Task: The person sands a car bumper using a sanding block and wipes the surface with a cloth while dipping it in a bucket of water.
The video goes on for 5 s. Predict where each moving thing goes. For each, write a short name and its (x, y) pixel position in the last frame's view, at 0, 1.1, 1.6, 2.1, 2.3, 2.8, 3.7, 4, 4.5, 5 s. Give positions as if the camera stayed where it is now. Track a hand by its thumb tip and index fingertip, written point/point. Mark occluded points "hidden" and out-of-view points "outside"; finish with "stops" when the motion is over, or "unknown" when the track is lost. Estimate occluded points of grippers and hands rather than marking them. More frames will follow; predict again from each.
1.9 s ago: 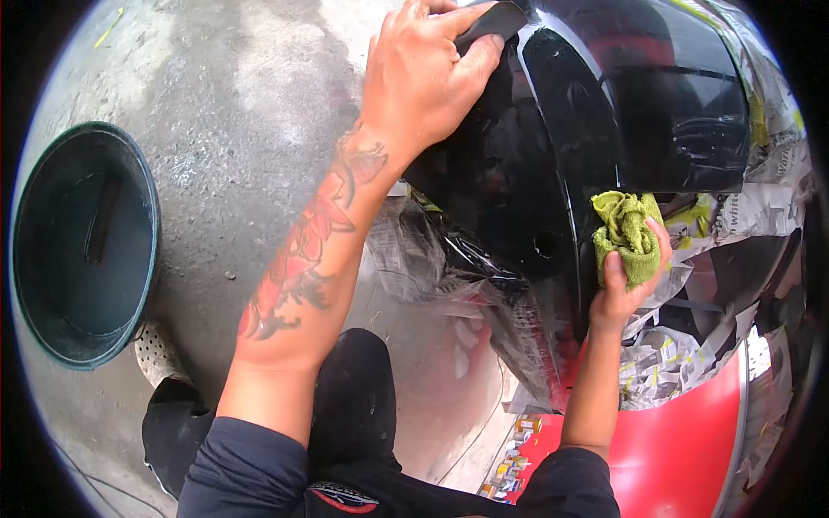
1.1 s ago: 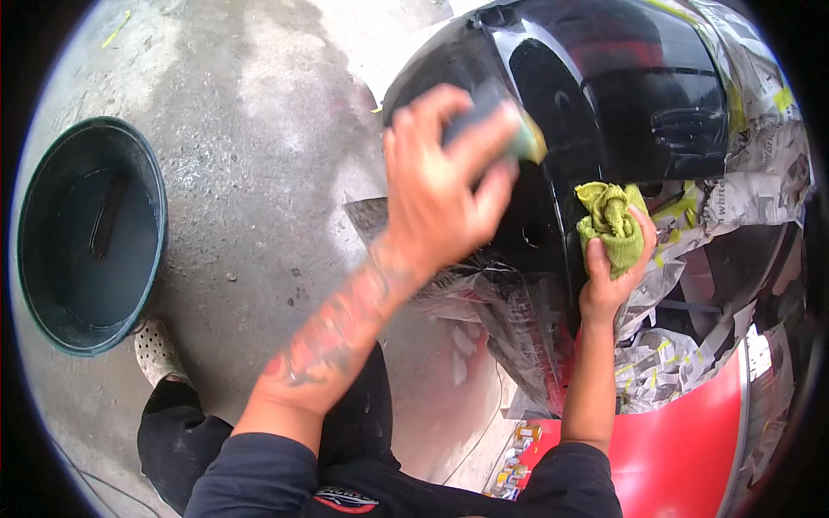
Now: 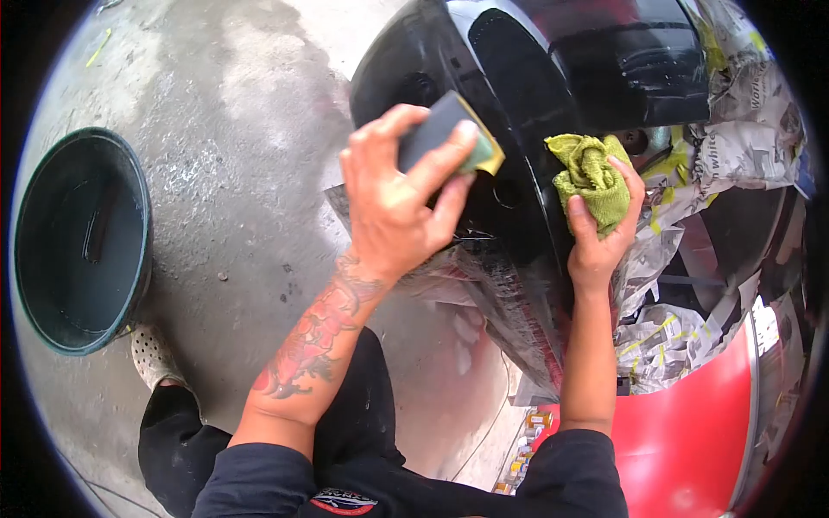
sanding block wrapped in dark sandpaper: (451, 140) (510, 239) (486, 239) (439, 164) (473, 212) (452, 228) (369, 162) (344, 83) (363, 42) (389, 18)
left hand: (455, 175)/(471, 131) (498, 266)/(530, 236) (481, 267)/(503, 228) (447, 196)/(452, 156) (476, 241)/(481, 200) (460, 251)/(448, 215) (381, 174)/(358, 143) (356, 88)/(350, 80) (368, 51)/(366, 44) (397, 49)/(387, 21)

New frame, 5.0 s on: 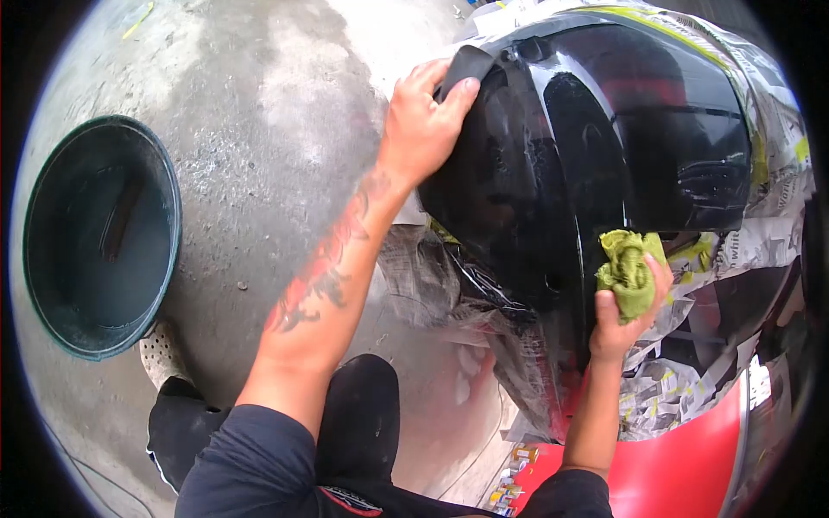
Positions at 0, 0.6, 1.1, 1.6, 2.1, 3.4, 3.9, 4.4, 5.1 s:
sanding block wrapped in dark sandpaper: (466, 71) (489, 181) (503, 113) (515, 90) (519, 106) (553, 268) (534, 329) (503, 255) (517, 314)
green cloth: (631, 271) (555, 55) (619, 273) (621, 271) (635, 269) stops
left hand: (470, 108)/(462, 73) (491, 218)/(497, 168) (509, 155)/(512, 100) (511, 109)/(517, 62) (515, 141)/(520, 84) (536, 308)/(579, 272) (516, 351)/(551, 330) (498, 280)/(521, 245) (498, 340)/(532, 319)
right hand: (599, 290)/(646, 255) (563, 86)/(564, 44) (574, 293)/(631, 264) (579, 299)/(637, 258) (619, 300)/(659, 254) (635, 294)/(659, 248) stops

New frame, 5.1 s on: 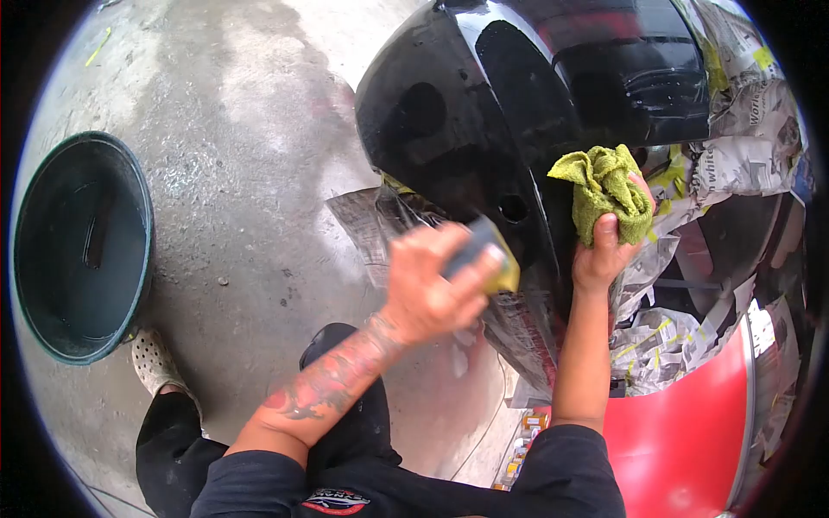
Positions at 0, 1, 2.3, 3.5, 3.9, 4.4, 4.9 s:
sanding block wrapped in dark sandpaper: (483, 256) (426, 208) (399, 202) (424, 166) (443, 167) (468, 234) (491, 249)
left hand: (469, 288)/(497, 257) (431, 235)/(423, 194) (419, 220)/(395, 184) (438, 204)/(428, 154) (452, 200)/(448, 148) (468, 259)/(476, 217) (480, 282)/(504, 240)

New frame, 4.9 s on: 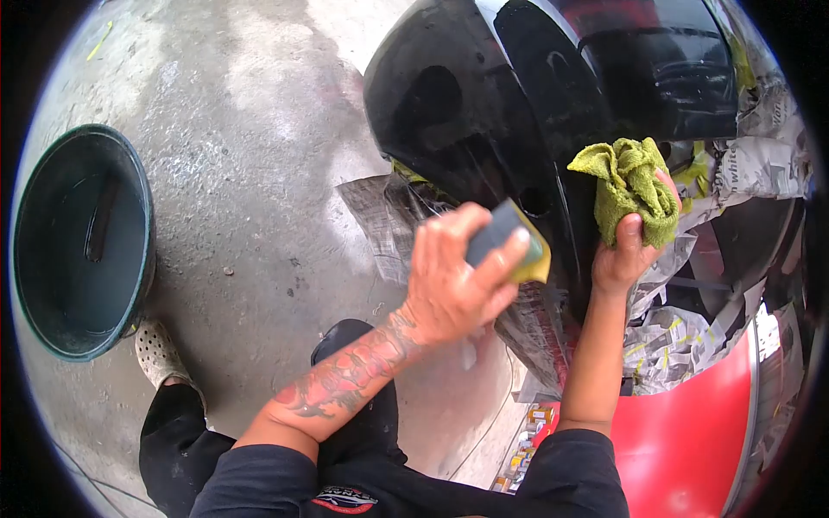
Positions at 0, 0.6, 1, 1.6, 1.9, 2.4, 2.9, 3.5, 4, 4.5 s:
sanding block wrapped in dark sandpaper: (509, 243) (520, 267) (467, 223) (385, 162) (365, 92) (371, 37) (390, 10) (428, 9) (458, 26) (490, 61)
left hand: (495, 278)/(524, 235) (515, 295)/(531, 256) (481, 252)/(458, 205) (401, 168)/(375, 143) (373, 96)/(360, 82) (381, 45)/(383, 40) (402, 19)/(401, 11) (438, 22)/outside (459, 61)/(459, 3) (480, 101)/(496, 36)
right hand: (627, 215)/(650, 166) (629, 218)/(650, 167) (627, 218)/(650, 167) (628, 219)/(650, 170) (630, 221)/(651, 173) (626, 226)/(655, 180) (630, 228)/(659, 185) (620, 222)/(647, 171) stops

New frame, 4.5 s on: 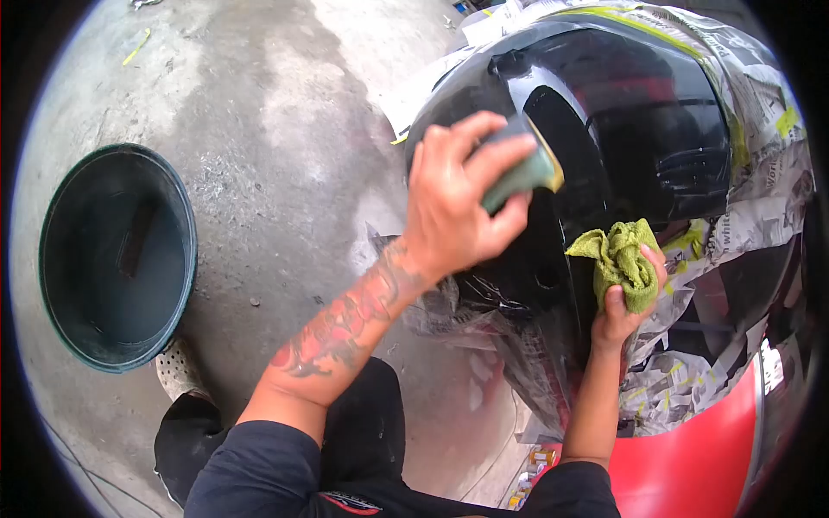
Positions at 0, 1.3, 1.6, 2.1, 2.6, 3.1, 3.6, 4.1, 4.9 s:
sanding block wrapped in dark sandpaper: (519, 162) (457, 85) (452, 166) (430, 195) (403, 171) (399, 200) (425, 241) (415, 203) (528, 281)
left hand: (508, 193)/(527, 143) (461, 104)/(458, 74) (458, 195)/(449, 149) (443, 217)/(424, 175) (409, 175)/(399, 152) (407, 205)/(393, 179) (434, 256)/(423, 225) (423, 223)/(411, 190) (508, 302)/(546, 277)

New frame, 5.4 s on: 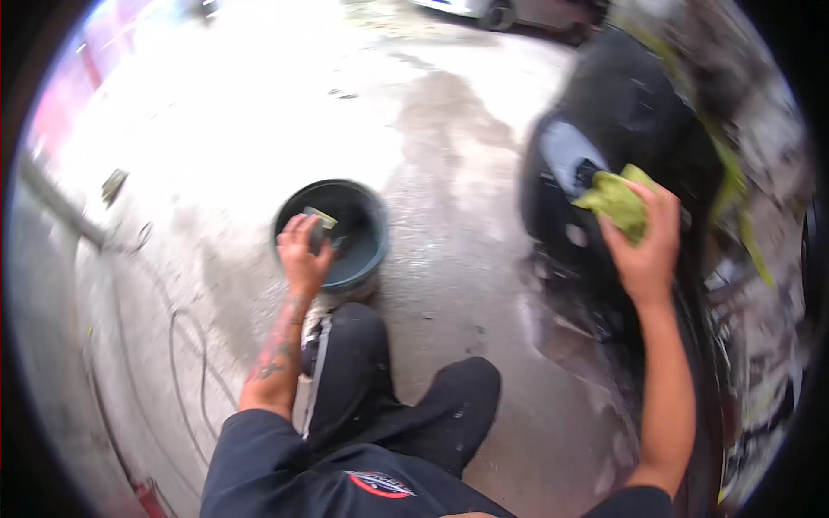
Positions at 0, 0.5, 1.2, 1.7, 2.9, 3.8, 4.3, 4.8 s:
sanding block wrapped in dark sandpaper: (317, 228) (311, 250) (278, 233) (279, 235) (295, 162) (345, 154) (336, 123) (373, 141)
green cloth: (618, 201) (631, 208) (654, 225) (372, 272) (357, 192) (352, 170) (337, 172) (424, 138)
left hand: (322, 241)/(315, 218) (320, 265)/(311, 240) (277, 249)/(283, 226) (278, 252)/(285, 229) (302, 170)/(294, 152) (347, 156)/(346, 150) (340, 125)/(339, 127) (369, 131)/(380, 134)
right hand: (610, 218)/(631, 184) (629, 221)/(642, 186) (655, 235)/(666, 205) (365, 255)/(380, 262) (336, 196)/(338, 196) (338, 171)/(359, 168) (326, 180)/(345, 168) (408, 149)/(434, 130)

